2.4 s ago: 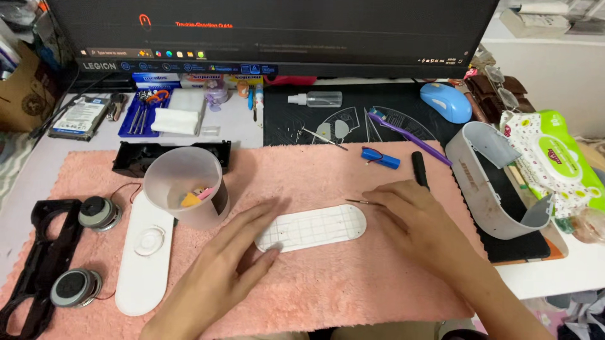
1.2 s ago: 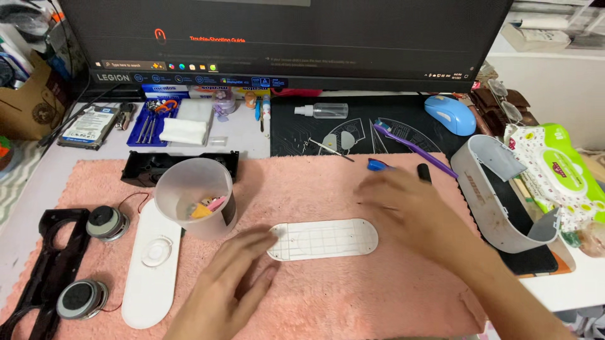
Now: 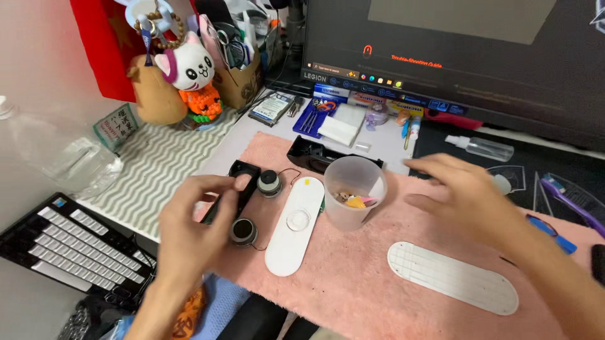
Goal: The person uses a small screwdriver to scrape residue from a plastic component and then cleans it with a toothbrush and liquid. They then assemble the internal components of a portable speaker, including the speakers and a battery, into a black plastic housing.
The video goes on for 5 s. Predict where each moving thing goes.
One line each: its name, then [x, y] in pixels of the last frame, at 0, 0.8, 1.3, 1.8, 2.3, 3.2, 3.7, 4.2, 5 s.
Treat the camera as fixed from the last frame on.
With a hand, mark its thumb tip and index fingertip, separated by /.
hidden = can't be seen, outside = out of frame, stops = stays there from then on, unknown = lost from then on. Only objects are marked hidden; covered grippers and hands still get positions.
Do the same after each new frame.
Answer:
white oval plate with grid ribs: [452, 278] [452, 278] [452, 278] [452, 278] [449, 281] [553, 291] [581, 282] [499, 280] [509, 295]
black plastic speaker housing: [333, 157] [427, 173] [477, 285] [413, 290] [393, 320] [453, 274] [458, 277] [511, 336] [460, 325]
left hand: [234, 195]/[237, 183] [306, 335]/[314, 323] [484, 332]/[467, 284] [410, 330]/[397, 281] [408, 316]/[396, 275] [461, 279]/[444, 257] [466, 285]/[442, 251] outside/[490, 291] [370, 331]/[372, 270]
right hand: [413, 198]/[405, 166] [467, 214]/[478, 180] outside [563, 321]/[561, 317] [452, 306]/[448, 263] [575, 315]/[555, 286] outside [527, 323]/[508, 293] outside/[491, 313]

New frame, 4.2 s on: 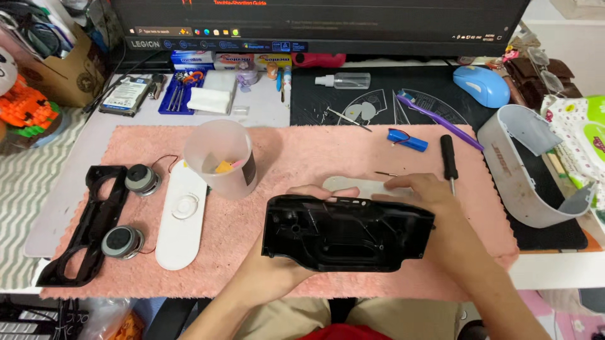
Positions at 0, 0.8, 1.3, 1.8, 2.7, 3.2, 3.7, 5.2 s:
white oval plate with grid ribs: [371, 191] [377, 200] [374, 195] [328, 166] [334, 166] stops
black plastic speaker housing: [347, 233] [345, 241] [339, 255] [339, 255] [333, 220] [338, 213] stops
round speaker driver with wire: [122, 242] [122, 242] [120, 242] [113, 242] [111, 248] [265, 229] [303, 224] [338, 225]
left hand: [337, 258]/[329, 202] [254, 282]/[248, 225] [124, 269]/[124, 214] [118, 266]/[125, 205] [107, 288]/[72, 186] [245, 256]/[273, 216] [282, 240]/[331, 218] [349, 260]/[315, 224]
right hand: [394, 217]/[375, 198] [376, 266]/[368, 220] [367, 218]/[355, 181] [321, 181]/[312, 147] [354, 242]/[338, 199] [316, 267]/[328, 238] [328, 266]/[334, 233] [358, 234]/[363, 212]

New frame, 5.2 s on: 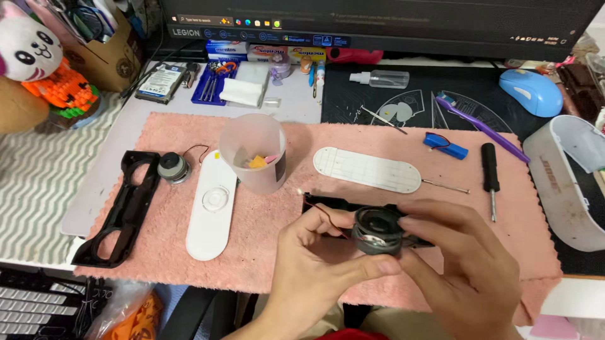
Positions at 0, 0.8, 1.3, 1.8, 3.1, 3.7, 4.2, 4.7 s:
black plastic speaker housing: [355, 212] [355, 212] [355, 212] [355, 212] [355, 212] [370, 217] [369, 217] [370, 222]
round speaker driver with wire: [377, 230] [440, 207] [426, 198] [441, 190] [439, 194] [438, 208] [436, 207] [457, 207]
left hand: [392, 270]/[355, 228] [364, 255]/[350, 213] [425, 220]/[423, 179] [402, 196]/[408, 175] [426, 206]/[405, 113] [365, 228]/[362, 179] [355, 220]/[350, 177] [353, 239]/[342, 187]
right hand: [401, 242]/[410, 220] [460, 216]/[445, 187] [445, 205]/[423, 181] [441, 214]/[433, 171] [455, 179]/[418, 178] [449, 198]/[422, 187] [447, 193]/[427, 184] [475, 199]/[447, 181]

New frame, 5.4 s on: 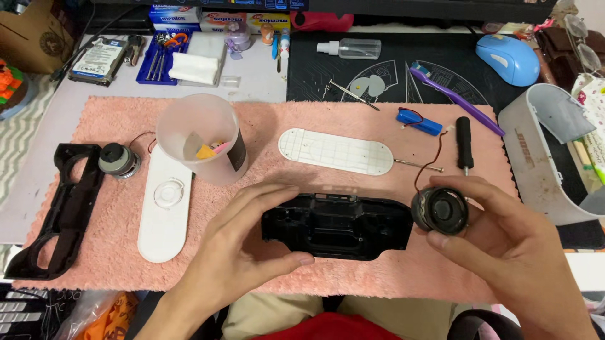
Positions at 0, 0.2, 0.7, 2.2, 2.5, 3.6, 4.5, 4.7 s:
black plastic speaker housing: [337, 227] [332, 224] [326, 197] stops
round speaker driver with wire: [440, 210] [441, 209] [443, 201] [449, 210] [432, 205] [412, 215] [378, 238] [374, 240]
black frame with two round holes: [59, 212] [59, 212] [59, 212] [342, 261] [347, 244] [326, 234] [317, 241] [322, 241]
left hand: [308, 256]/[298, 192] [308, 253]/[296, 186] [163, 219]/[156, 213] [336, 291]/[352, 246] [343, 267]/[342, 245] [298, 266]/[282, 231] [302, 278]/[295, 230] [321, 277]/[316, 253]
right hand: [432, 238]/[431, 183] [430, 232]/[433, 180] [432, 226]/[441, 174] [432, 224]/[430, 195] [417, 219]/[412, 185] [408, 235]/[403, 195] [391, 258]/[366, 216] [393, 253]/[361, 223]

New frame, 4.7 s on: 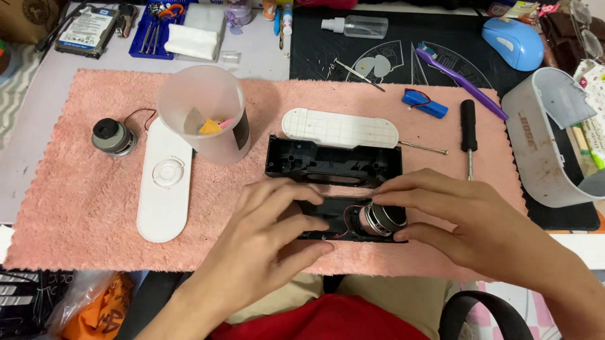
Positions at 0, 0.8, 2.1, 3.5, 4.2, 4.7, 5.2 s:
left hand: [332, 253]/[326, 230] [346, 248]/[338, 231] [349, 243]/[331, 227] [347, 242]/[338, 229] [330, 244]/[316, 236] [330, 235]/[323, 228] [305, 203]/[304, 198]
right hand: [401, 231]/[370, 201] [389, 242]/[364, 213] [380, 242]/[374, 213] [386, 248]/[385, 216] [354, 246]/[355, 222] [351, 239]/[350, 216] [403, 183]/[397, 166]

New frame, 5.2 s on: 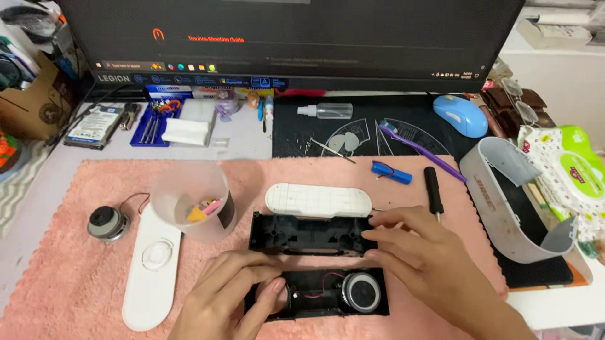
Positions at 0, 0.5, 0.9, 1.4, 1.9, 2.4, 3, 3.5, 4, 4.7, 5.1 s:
black plastic speaker housing: [313, 235] [316, 234] [317, 215] [392, 198] [434, 218] [420, 239] [391, 189] [313, 193] stops
round speaker driver with wire: [108, 223] [108, 223] [108, 223] [108, 223] [108, 223] [108, 223] [108, 223] [108, 223] [104, 221] [219, 311] [267, 309]
left hand: [281, 283]/[280, 277] [244, 293]/[242, 289] [206, 310]/[208, 293] [229, 278]/[278, 232] [298, 202]/[307, 178] [266, 136]/[276, 132] [305, 246]/[312, 244] [116, 283]/[126, 277] [102, 241]/[73, 199] outside/[205, 299] outside/[276, 314]
right hand: [373, 253]/[365, 238] [336, 268]/[323, 215] [333, 243]/[325, 216] [406, 228]/[402, 187] [444, 247]/[442, 204] [430, 268]/[425, 227] [396, 217]/[396, 187] [320, 211]/[309, 186] [367, 250]/[360, 225] outside/[321, 294] [333, 306]/[315, 281]

